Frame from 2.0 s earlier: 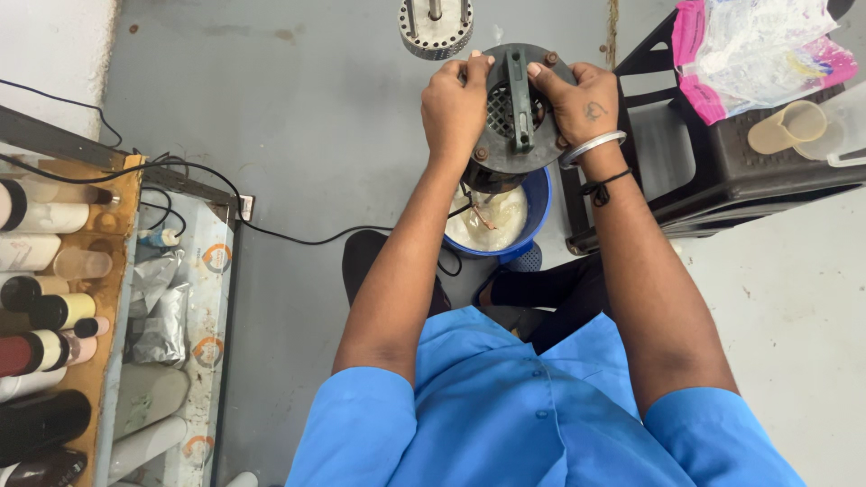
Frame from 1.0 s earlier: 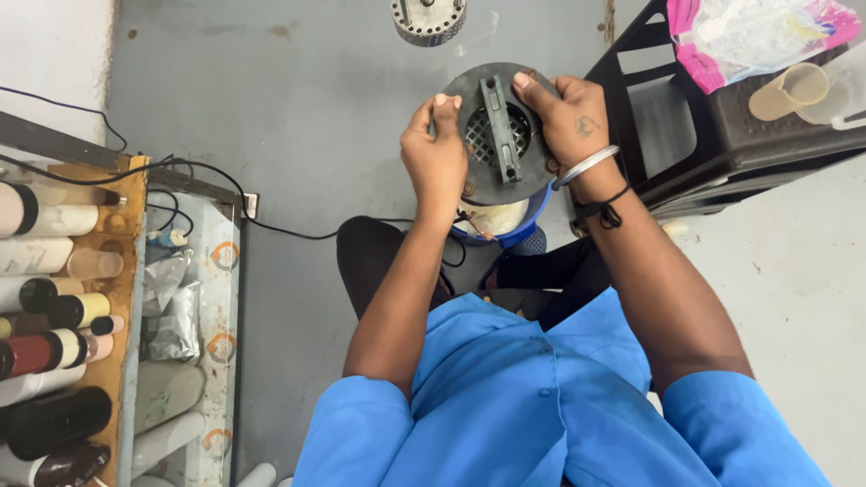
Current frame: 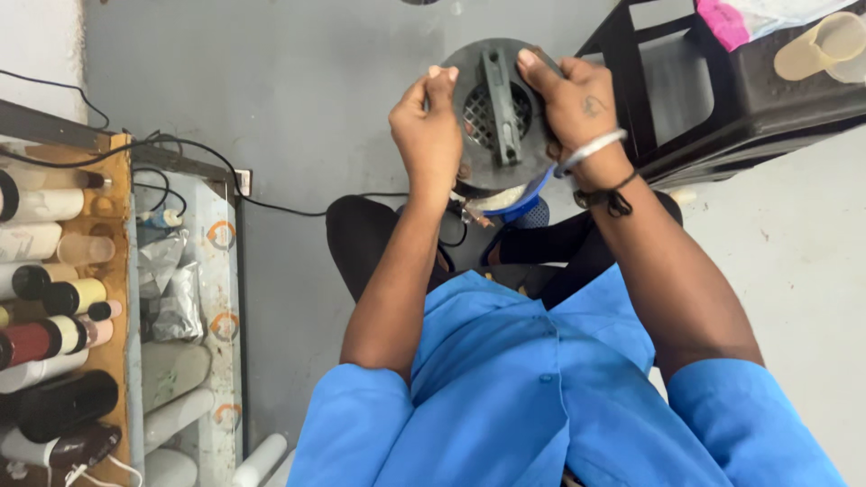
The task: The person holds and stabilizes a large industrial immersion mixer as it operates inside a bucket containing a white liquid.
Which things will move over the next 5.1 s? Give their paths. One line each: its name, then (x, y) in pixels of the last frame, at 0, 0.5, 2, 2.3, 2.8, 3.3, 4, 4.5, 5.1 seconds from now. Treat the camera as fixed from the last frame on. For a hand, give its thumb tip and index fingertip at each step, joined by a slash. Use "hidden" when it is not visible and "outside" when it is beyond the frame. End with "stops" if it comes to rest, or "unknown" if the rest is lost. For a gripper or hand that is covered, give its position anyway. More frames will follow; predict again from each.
dark grey industrial immersion mixer: (497, 114) (561, 78) (490, 113) (499, 88) (484, 94) (521, 82) (530, 114) (517, 79) (485, 101)
left hand: (441, 77)/(456, 84) (494, 20)/(509, 24) (429, 70)/(442, 72) (430, 30)/(445, 33) (429, 48)/(442, 50) (455, 26)/(464, 21) (473, 54)/(482, 54) (433, 20)/(451, 26) (428, 52)/(440, 60)
right hand: (524, 63)/(524, 90) (597, 3)/(592, 9) (505, 64)/(514, 84) (520, 28)/(530, 42) (503, 47)/(516, 72) (548, 29)/(552, 60) (561, 50)/(564, 75) (540, 11)/(537, 8) (500, 48)/(519, 84)

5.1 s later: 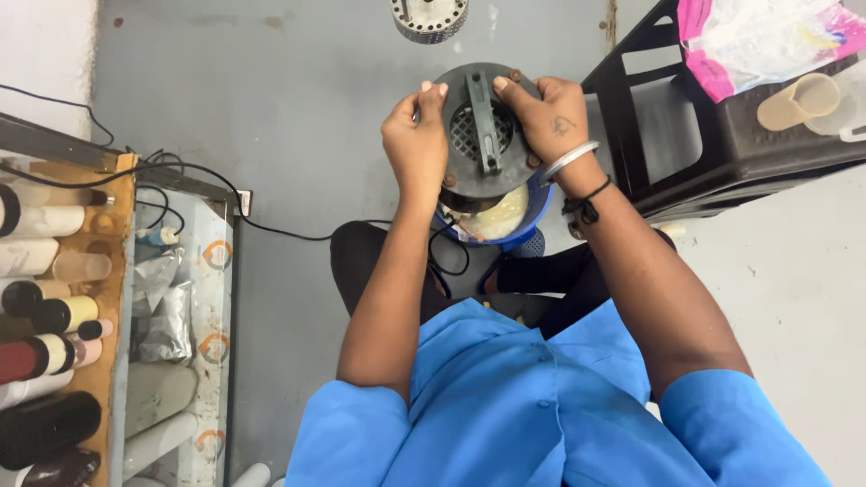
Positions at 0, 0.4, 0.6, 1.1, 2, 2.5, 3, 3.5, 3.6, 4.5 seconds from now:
dark grey industrial immersion mixer: (483, 130) (481, 108) (478, 108) (481, 110) (475, 115) (475, 118) (476, 121) (478, 121) (479, 121) (479, 111)
left hand: (430, 84)/(441, 91) (444, 61)/(445, 73) (439, 61)/(444, 72) (433, 62)/(434, 74) (497, 73)/(502, 56) (498, 84)/(506, 63) (498, 88)/(506, 67) (500, 87)/(507, 68) (500, 87)/(507, 67) (502, 76)/(508, 63)
right hand: (498, 82)/(515, 114) (498, 56)/(511, 92) (498, 57)/(514, 96) (500, 60)/(517, 100) (511, 87)/(521, 88) (700, 67)/(681, 55) (744, 102)/(730, 89) (787, 108)/(766, 93) (789, 108)/(766, 93) (765, 62)/(728, 46)

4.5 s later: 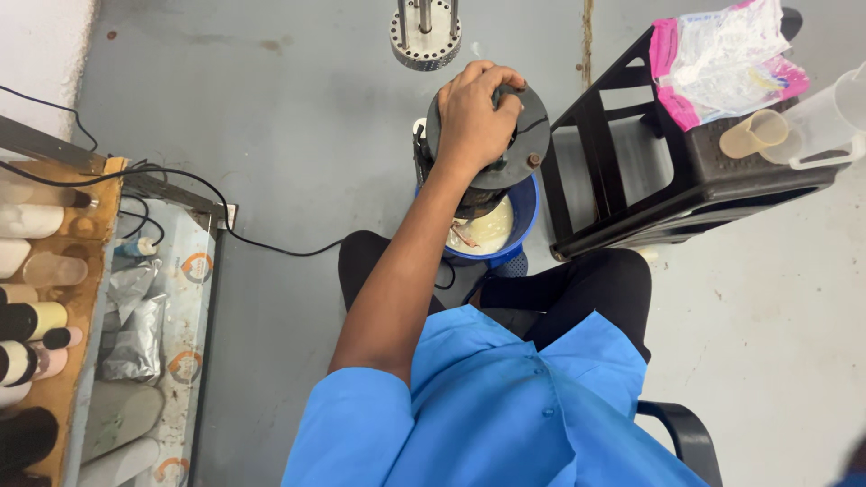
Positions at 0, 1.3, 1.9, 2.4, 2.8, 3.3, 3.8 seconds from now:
left hand: (513, 99)/(519, 88) (495, 79)/(492, 60) (459, 85)/(458, 76) stops
right hand: (754, 101)/(722, 86) (501, 100)/(521, 82) (515, 93)/(522, 90) (515, 79)/(523, 81) stops

